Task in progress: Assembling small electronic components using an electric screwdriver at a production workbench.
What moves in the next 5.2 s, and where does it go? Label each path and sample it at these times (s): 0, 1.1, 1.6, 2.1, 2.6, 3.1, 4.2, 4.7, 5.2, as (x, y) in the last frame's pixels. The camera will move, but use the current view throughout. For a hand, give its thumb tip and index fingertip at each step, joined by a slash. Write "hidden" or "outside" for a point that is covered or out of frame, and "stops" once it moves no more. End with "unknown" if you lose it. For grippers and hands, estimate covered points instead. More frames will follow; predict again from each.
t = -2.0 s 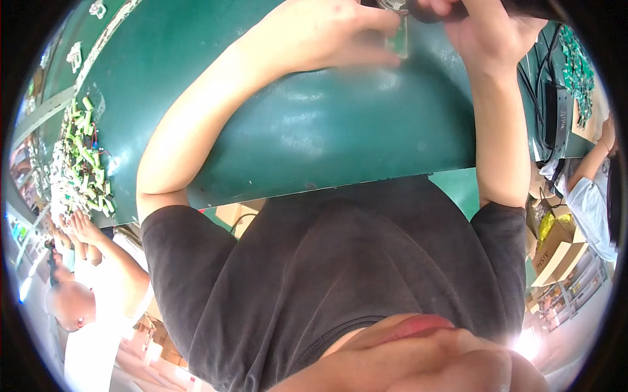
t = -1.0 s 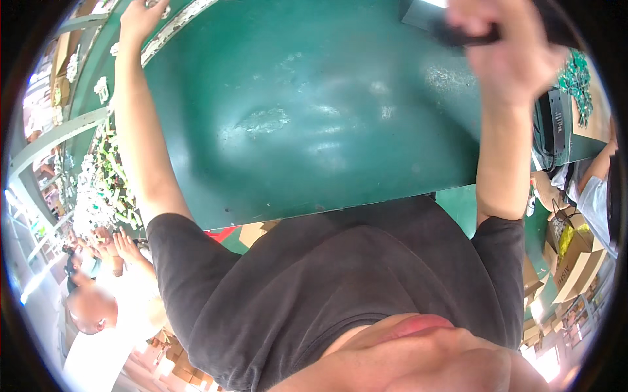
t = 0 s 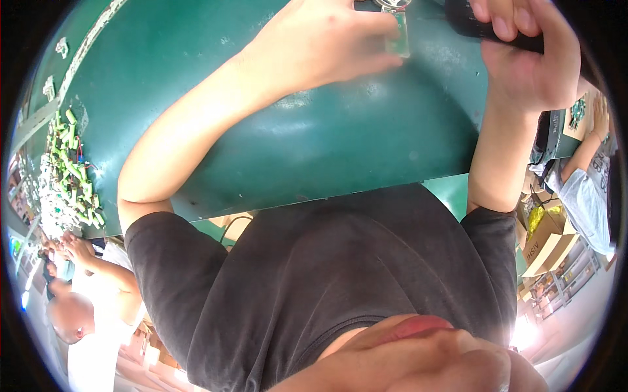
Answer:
black electric screwdriver: (515, 27) (524, 15) outside hidden (520, 18) (503, 13) hidden hidden (498, 36)
white housing with green circuit board: (395, 24) (385, 12) hidden hidden hidden hidden hidden hidden hidden

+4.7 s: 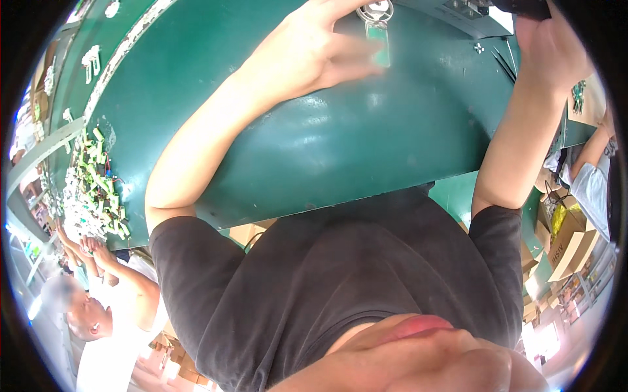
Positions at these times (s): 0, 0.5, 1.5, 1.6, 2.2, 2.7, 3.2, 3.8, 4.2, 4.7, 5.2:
black electric screwdriver: hidden (442, 23) outside outside (528, 6) (465, 14) (444, 17) (390, 31) (487, 6) (479, 9) (470, 11)
white housing with green circuit board: hidden hidden hidden hidden (304, 25) (371, 40) (374, 46) (370, 43) hidden hidden hidden
white housing with green circuit board: hidden hidden hidden hidden hidden hidden hidden hidden hidden (121, 2) (365, 25)
left hand: (374, 68)/(378, 44) (372, 65)/(375, 43) outside (80, 45)/(69, 46) (270, 29)/(312, 19) (364, 73)/(374, 48) (368, 76)/(378, 55) (361, 78)/(370, 61) outside (126, 8)/(112, 1) (376, 46)/outside

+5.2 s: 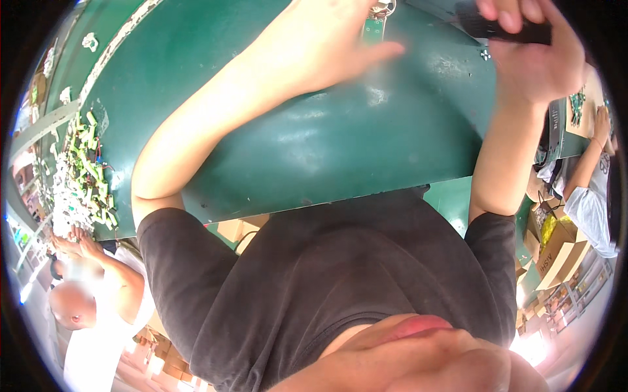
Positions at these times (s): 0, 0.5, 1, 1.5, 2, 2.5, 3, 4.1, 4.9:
black electric screwdriver: (488, 15) (479, 17) (463, 1) outside (509, 2) (574, 60) (573, 56) (488, 23) outside
white housing with green circuit board: (377, 20) (381, 33) (376, 31) (378, 31) (395, 33) hidden hidden (91, 33) (91, 33)
white housing with green circuit board: hidden hidden hidden hidden hidden hidden outside (383, 32) (376, 28)
left hand: (385, 42)/outside (374, 64)/(385, 40) (375, 64)/(385, 40) (377, 68)/(382, 47) (387, 69)/(397, 46) outside unknown

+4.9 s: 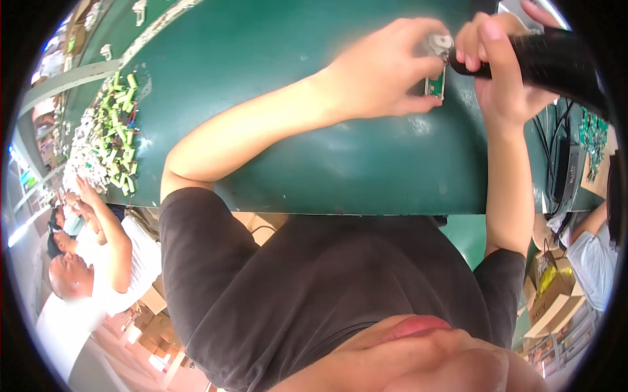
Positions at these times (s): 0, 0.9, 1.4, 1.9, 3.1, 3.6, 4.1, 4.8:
black electric screwdriver: (535, 61) (580, 95) (580, 100) (551, 101) (526, 60) (528, 52) (584, 83) (569, 101)
white housing with green circuit board: (437, 67) hidden hidden hidden hidden hidden hidden (173, 3)
white housing with green circuit board: hidden hidden (432, 22) (421, 54) (441, 75) (438, 72) hidden hidden
white housing with green circuit board: hidden hidden (440, 57) (425, 30) stops
left hand: (431, 96)/(429, 70) outside (442, 75)/(421, 31) (410, 90)/(422, 73) (427, 104)/(432, 85) (428, 103)/(432, 82) outside (353, 21)/(347, 13)
right hand: (494, 29)/outside (565, 60)/(561, 52) unknown

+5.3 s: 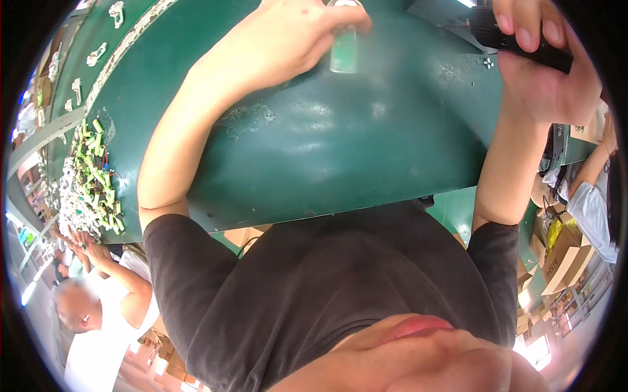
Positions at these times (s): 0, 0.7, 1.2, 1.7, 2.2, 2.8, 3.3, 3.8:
black electric screwdriver: (535, 41) (487, 37) (467, 27) (508, 8) hidden (532, 38) (479, 27) (462, 11)
white housing with green circuit board: (344, 35) (388, 46) (389, 48) (389, 47) hidden hidden hidden hidden
white housing with green circuit board: hidden hidden hidden outside outside (355, 17) (384, 41) (384, 40)
left hand: (337, 31)/(358, 18) (382, 86)/(380, 53) (383, 82)/(382, 55) (386, 81)/(387, 45) outside (346, 55)/(349, 25) (374, 74)/(373, 52) (376, 73)/(371, 50)

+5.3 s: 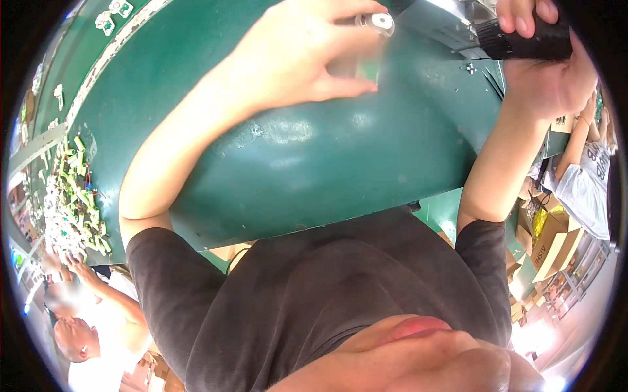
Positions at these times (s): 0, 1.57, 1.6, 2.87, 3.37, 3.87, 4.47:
black electric screwdriver: (535, 41) (486, 11) (481, 2) (447, 52) hidden hidden hidden
white housing with green circuit board: hidden hidden hidden (370, 53) (377, 70) (378, 67) hidden
left hand: (366, 78)/(364, 48) outside outside (366, 76)/(373, 56) (368, 82)/(368, 60) (368, 78)/(372, 59) outside

